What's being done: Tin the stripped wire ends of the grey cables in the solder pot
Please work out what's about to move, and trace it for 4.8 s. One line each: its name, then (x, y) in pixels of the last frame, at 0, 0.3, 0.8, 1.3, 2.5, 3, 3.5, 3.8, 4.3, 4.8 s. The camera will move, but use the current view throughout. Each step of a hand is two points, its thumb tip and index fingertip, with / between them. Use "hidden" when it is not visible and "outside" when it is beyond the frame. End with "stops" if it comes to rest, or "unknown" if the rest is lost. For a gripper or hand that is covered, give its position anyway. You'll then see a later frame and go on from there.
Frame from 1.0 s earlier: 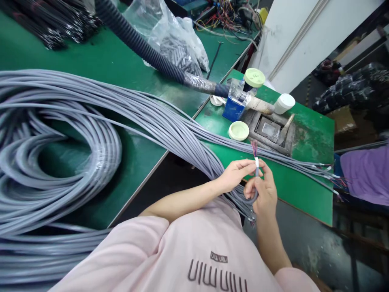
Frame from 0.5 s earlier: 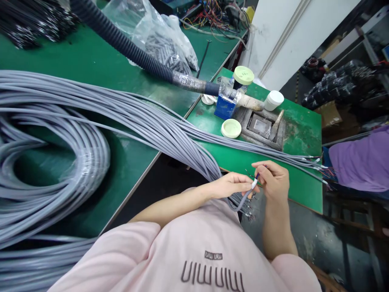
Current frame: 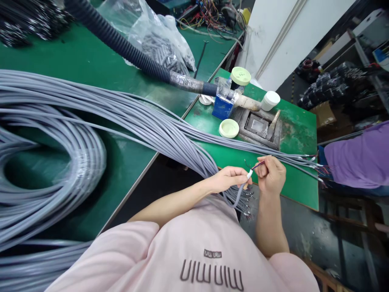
grey cable with stripped wire ends: (243, 187) (242, 188) (241, 191) (241, 193) (237, 194) (236, 186) (230, 185) (229, 188) (225, 192) (227, 192)
left hand: (250, 179)/(250, 184) (248, 181)/(249, 186) (248, 187)/(247, 189) (248, 185)/(250, 193) (247, 183)/(243, 186) (242, 174)/(240, 177) (234, 168)/(238, 177) (234, 172)/(238, 184) (234, 178)/(234, 191) (236, 179)/(233, 193)
right hand: (268, 156)/(261, 159) (254, 161)/(251, 162) (273, 155)/(270, 162) (250, 166)/(247, 173) (270, 154)/(264, 161) (246, 160)/(242, 165) (249, 164)/(245, 165) (247, 163)/(246, 160) (255, 162)/(242, 162) (246, 165)/(248, 168)

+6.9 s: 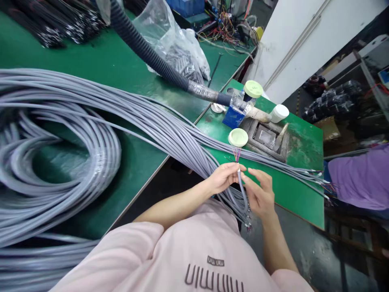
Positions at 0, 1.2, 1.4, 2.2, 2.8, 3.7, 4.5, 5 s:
grey cable with stripped wire ends: (241, 183) (257, 154) (255, 153) (257, 136) (257, 136) (247, 190) (247, 189) (250, 213)
left hand: (240, 165)/(244, 171) (223, 148)/(225, 146) (223, 148)/(225, 146) (222, 150)/(225, 147) (222, 150)/(225, 147) (250, 179)/(253, 181) (249, 178)/(252, 181) (258, 178)/(255, 191)
right hand: (249, 186)/(243, 178) (250, 120)/(248, 125) (249, 120)/(246, 125) (284, 122)/(282, 124) (282, 123)/(279, 125) (254, 207)/(241, 200) (252, 206)/(241, 199) (254, 214)/(244, 206)

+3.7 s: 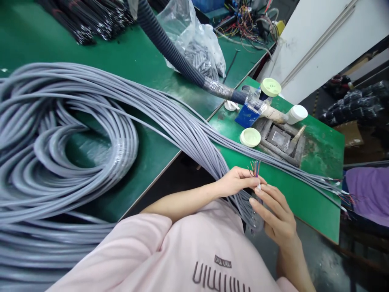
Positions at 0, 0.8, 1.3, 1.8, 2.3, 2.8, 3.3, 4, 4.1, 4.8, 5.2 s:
grey cable with stripped wire ends: (258, 193) (258, 192) (259, 217) (284, 169) hidden hidden hidden hidden hidden hidden hidden
grey cable with stripped wire ends: hidden hidden hidden hidden hidden hidden hidden (317, 207) (292, 201) (276, 206) (274, 205)
left hand: (263, 183)/(266, 184) (262, 181)/(263, 184) (270, 182)/(266, 195) (273, 180)/(273, 173) (276, 181)/(277, 172) (281, 182)/(279, 172) (276, 175)/(276, 171) (268, 213)/(266, 211) (269, 208)/(269, 205) (286, 205)/(281, 201) (285, 185)/(279, 185)
right hand: (264, 211)/(251, 203) (261, 211)/(251, 202) (262, 218)/(253, 209) (262, 235)/(257, 223) (248, 219)/(245, 211) (242, 217)/(239, 213) unknown

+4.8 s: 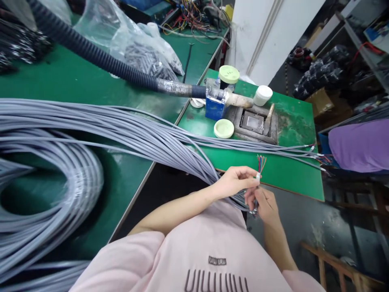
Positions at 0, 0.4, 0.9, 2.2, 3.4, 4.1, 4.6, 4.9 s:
grey cable with stripped wire ends: (257, 185) (255, 185) (259, 184) (248, 175) (253, 160) (258, 157) (258, 158) (262, 171)
left hand: (261, 182)/(260, 179) (257, 163)/(256, 165) (257, 165)/(252, 167) (234, 160)/(235, 160) (231, 162)/(232, 161) stops
right hand: (255, 189)/(245, 197) (254, 189)/(245, 201) (255, 184)/(251, 177) (241, 132)/(242, 139) (253, 116)/(256, 119) (259, 119)/(262, 121) (261, 118)/(264, 122) (262, 128)/(265, 134)

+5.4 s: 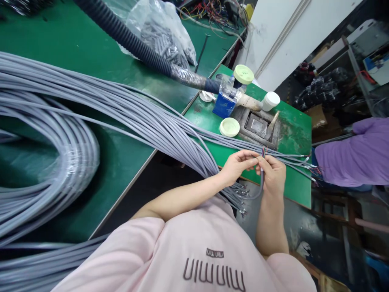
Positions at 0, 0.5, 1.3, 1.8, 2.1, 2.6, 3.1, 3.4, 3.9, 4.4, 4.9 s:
grey cable with stripped wire ends: (261, 182) (254, 180) (256, 192) (253, 189) (251, 189) (248, 189) (245, 188) (244, 183) (247, 180) (246, 179) (265, 182)
left hand: (259, 162)/(259, 157) (253, 160)/(252, 163) (263, 181)/(262, 188) (260, 187)/(261, 189) (259, 185)/(259, 188) (254, 181)/(255, 182) (250, 175)/(252, 177) (246, 171)/(250, 173) (249, 168)/(250, 169) (248, 167)/(249, 169) (241, 156)/(244, 157)
right hand: (259, 157)/(257, 164) (253, 177)/(245, 179) (265, 170)/(261, 165) (267, 169)/(266, 169) (268, 166)/(267, 168) (260, 168)/(259, 165) (257, 166)/(257, 166) (257, 170)/(257, 165) (253, 175)/(252, 168) (253, 174)/(252, 167) (252, 165)/(250, 155)

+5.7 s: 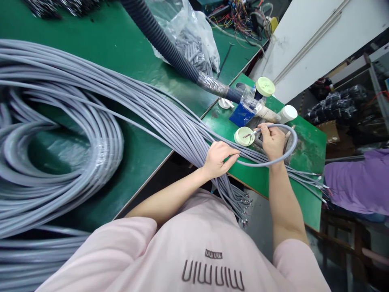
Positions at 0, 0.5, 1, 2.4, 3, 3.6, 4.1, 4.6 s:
grey cable with stripped wire ends: (270, 163) (265, 163) (283, 157) (283, 163) (271, 213) (264, 208) (260, 201) (258, 200)
left hand: (238, 156)/(239, 154) (236, 157)/(239, 155) (234, 157)/(238, 151) (235, 156)/(238, 152) (267, 177)/(268, 181) (275, 192)/(262, 202) (268, 189)/(262, 197) (266, 188)/(258, 197)
right hand: (264, 125)/(258, 126) (261, 124)/(256, 128) (300, 134)/(292, 136) (300, 137)/(292, 137) (268, 203)/(269, 193) (262, 201)/(256, 210) (256, 200)/(252, 205) (256, 200)/(250, 204)

